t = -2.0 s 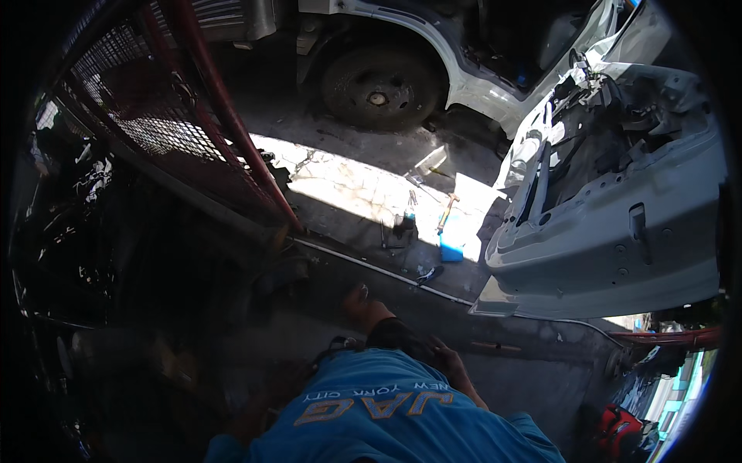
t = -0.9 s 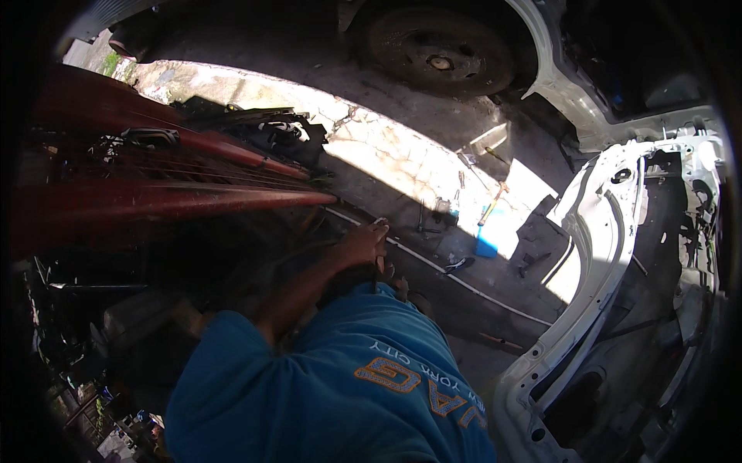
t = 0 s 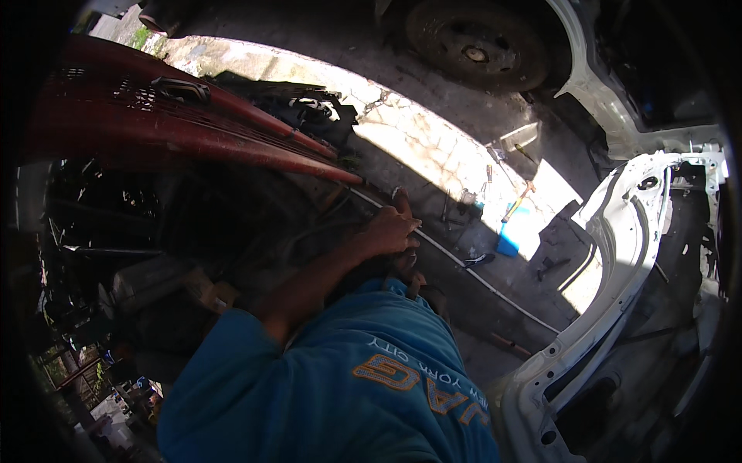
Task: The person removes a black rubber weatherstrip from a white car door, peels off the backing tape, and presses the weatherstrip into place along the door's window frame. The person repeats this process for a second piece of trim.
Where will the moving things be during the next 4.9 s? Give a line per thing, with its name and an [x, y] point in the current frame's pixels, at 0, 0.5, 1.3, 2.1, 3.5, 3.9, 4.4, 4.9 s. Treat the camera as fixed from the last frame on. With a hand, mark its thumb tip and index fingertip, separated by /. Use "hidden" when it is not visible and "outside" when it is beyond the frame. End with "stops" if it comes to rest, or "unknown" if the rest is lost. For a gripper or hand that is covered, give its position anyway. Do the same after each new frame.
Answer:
long black rubber weatherstrip: hidden hidden hidden hidden hidden hidden [396, 161] [415, 159]
curved black plastic trim: hidden hidden hidden hidden hidden hidden [370, 149] [401, 151]
left hand: [416, 245]/[415, 224] [403, 198]/[394, 189] [364, 148]/[363, 156] [232, 102]/[238, 115] [357, 165]/[356, 164] [388, 163]/[388, 161] [444, 175]/[438, 177] [450, 192]/[457, 180]
right hand: [445, 314]/[440, 314] [451, 289]/[446, 292] [486, 196]/[483, 200] [508, 220]/[505, 225] [407, 183]/[411, 170] [397, 177]/[401, 164] [455, 213]/[460, 202] [468, 168]/[456, 180]

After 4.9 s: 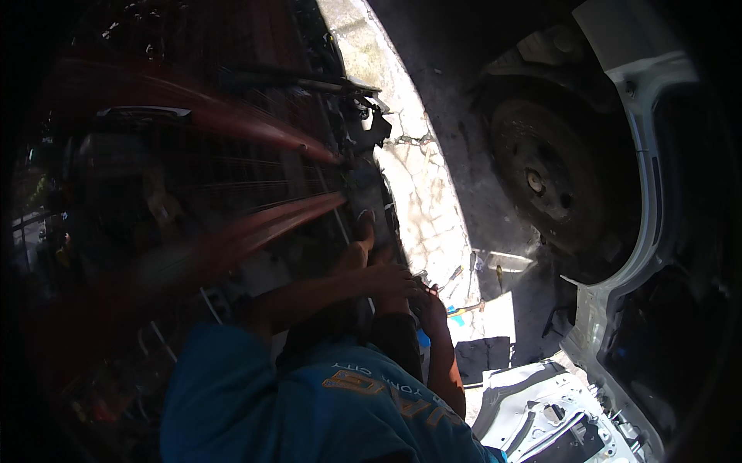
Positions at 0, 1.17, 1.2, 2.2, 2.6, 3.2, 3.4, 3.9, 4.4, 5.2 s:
long black rubber weatherstrip: [398, 243] [378, 279] [375, 282] [326, 356] [277, 404] [255, 404] [242, 362] [305, 442] [284, 449] [285, 462]
curved black plastic trim: [392, 226] [389, 263] [387, 264] [355, 353] [298, 420] [269, 416] [251, 375] [283, 422] [284, 452] outside
strip of white tape: hidden [388, 265] [387, 267] [341, 358] [282, 409] [248, 404] [241, 379] [264, 397] [278, 439] outside
left hand: [401, 298]/[415, 292] [261, 283]/[275, 272] [259, 276]/[273, 265] [325, 371]/[346, 357] [274, 413]/[291, 409] [250, 407]/[257, 412] [245, 383]/[251, 389] [260, 399]/[269, 403] [266, 436]/[288, 444] outside
right hand: [433, 289]/[417, 284] [355, 308]/[358, 309] [352, 309]/[355, 311] [281, 382]/[305, 386] [253, 377]/[279, 390] [250, 376]/[250, 365] [243, 383]/[236, 363] [236, 402]/[251, 393] [248, 435]/[264, 429] outside

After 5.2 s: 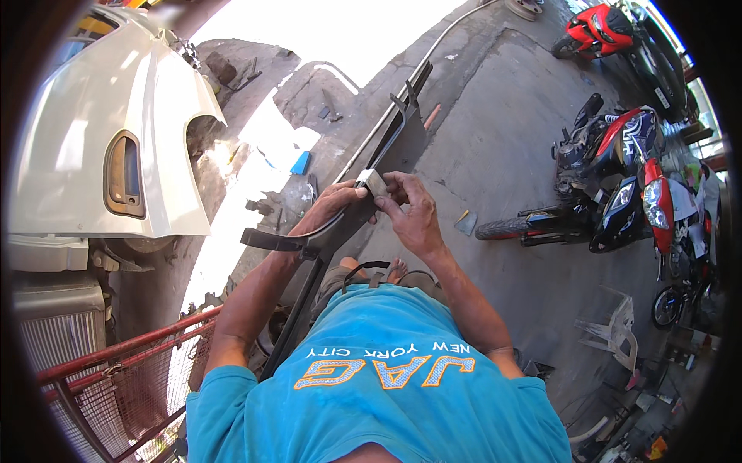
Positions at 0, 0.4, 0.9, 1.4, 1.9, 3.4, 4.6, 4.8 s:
long black rubber weatherstrip: [342, 226] [340, 173] [338, 79] [339, 58] [334, 60] [333, 40] [331, 45] [323, 42]
curved black plastic trim: [377, 171] [371, 117] [346, 55] [338, 38] [326, 38] [323, 22] [326, 31] [318, 27]
strip of white tape: [372, 182] [368, 129] [343, 58] [339, 41] [329, 44] [329, 33] [332, 43] [329, 38]
left hand: [363, 193]/[375, 197] [351, 138]/[367, 138] [356, 64]/[345, 64] [359, 51]/[325, 43] [349, 52]/[314, 45] [346, 50]/[322, 24] [347, 46]/[313, 37] [339, 40]/[309, 37]
right hand: [382, 200]/[386, 181] [388, 146]/[390, 134] [369, 66]/[368, 60] [350, 41]/[349, 40] [340, 45]/[343, 50] [342, 30]/[340, 36] [353, 45]/[344, 43] [354, 36]/[349, 31]

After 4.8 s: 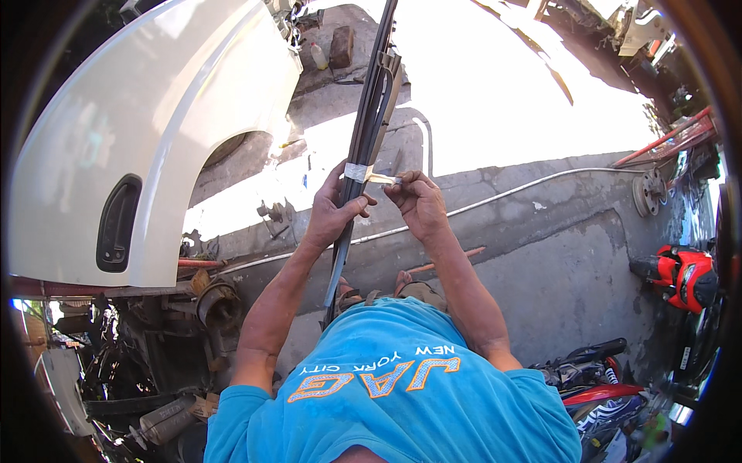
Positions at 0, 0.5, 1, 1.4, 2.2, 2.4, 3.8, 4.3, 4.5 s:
long black rubber weatherstrip: [354, 185] [355, 197] [424, 222] [389, 190] [372, 219] [364, 241] [360, 222] [369, 213] [363, 211]
curved black plastic trim: [365, 156] [372, 174] [447, 210] [416, 181] [385, 202] [370, 217] [386, 195] [398, 191] [395, 188]
strip of white tape: [371, 176] [369, 199] [390, 205] [357, 197] [342, 220] [355, 217] [434, 200] [424, 185] hidden
left hand: [366, 200]/[352, 159] [372, 219]/[358, 197] [418, 259]/[418, 234] [394, 230]/[382, 178] [369, 250]/[361, 228] [367, 260]/[365, 251] [369, 245]/[366, 211] [372, 232]/[359, 202] [369, 231]/[354, 209]
right hand: [407, 184]/[404, 176] [396, 199]/[398, 197] [357, 156]/[360, 156] [402, 254]/[396, 251] [356, 226]/[358, 230] [356, 231]/[364, 247] [436, 218]/[437, 211] [419, 199]/[421, 195] [401, 194]/[400, 192]

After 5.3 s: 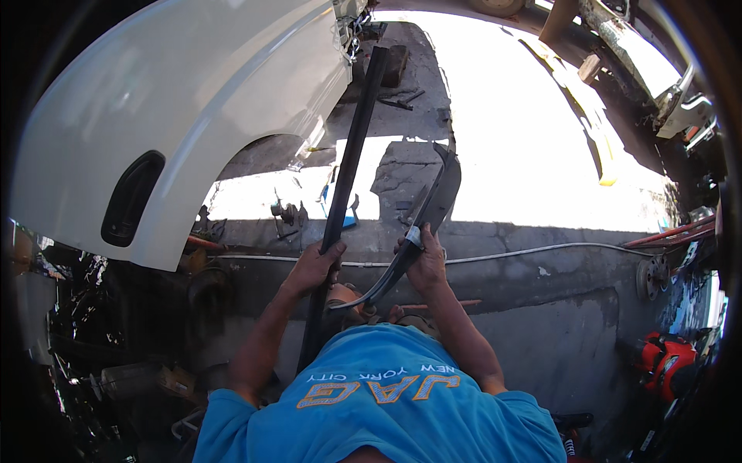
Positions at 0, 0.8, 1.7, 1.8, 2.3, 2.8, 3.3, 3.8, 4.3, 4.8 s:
long black rubber weatherstrip: [336, 214] [302, 192] [331, 201] [333, 197] [333, 174] [335, 155] [265, 100] [190, 23] [180, 29] [169, 47]
curved black plastic trim: [420, 231] [424, 191] [417, 218] [419, 210] [391, 169] hidden hidden hidden hidden hidden
left hand: [346, 245]/[336, 260] [301, 205]/[308, 208] [324, 226]/[329, 225] [327, 226]/[332, 222] [328, 222]/[330, 206] [330, 195]/[322, 193] [225, 168]/[208, 162] [93, 123]/[83, 105] [90, 127]/[77, 115] [98, 131]/[81, 123]
right hand: [428, 226]/[417, 226] [414, 192]/[421, 186] [416, 203]/[414, 209] [417, 200]/[416, 206] [367, 195]/[365, 202] [347, 124]/[341, 128] [329, 37]/[317, 46] outside outside outside

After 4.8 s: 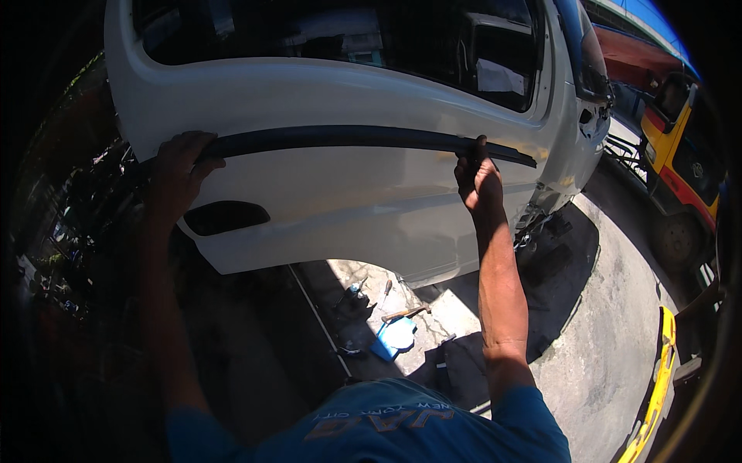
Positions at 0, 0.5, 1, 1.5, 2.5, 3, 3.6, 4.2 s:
long black rubber weatherstrip: [330, 135] [283, 128] [440, 156] [377, 140] [356, 55] [330, 52] stops
left hand: [216, 162]/[209, 138] [230, 141]/[228, 110] [342, 173]/[359, 119] [293, 158]/[317, 121] [321, 63]/[339, 39] [306, 61]/[318, 42] [308, 57]/[321, 38] [303, 62]/[316, 43]
right hand: [483, 137]/[471, 147] [446, 201]/[458, 213] [401, 189]/[408, 192] [441, 134]/[411, 131] [496, 95]/[486, 97] [479, 96]/[474, 91] [492, 91]/[482, 87] [492, 92]/[484, 86]

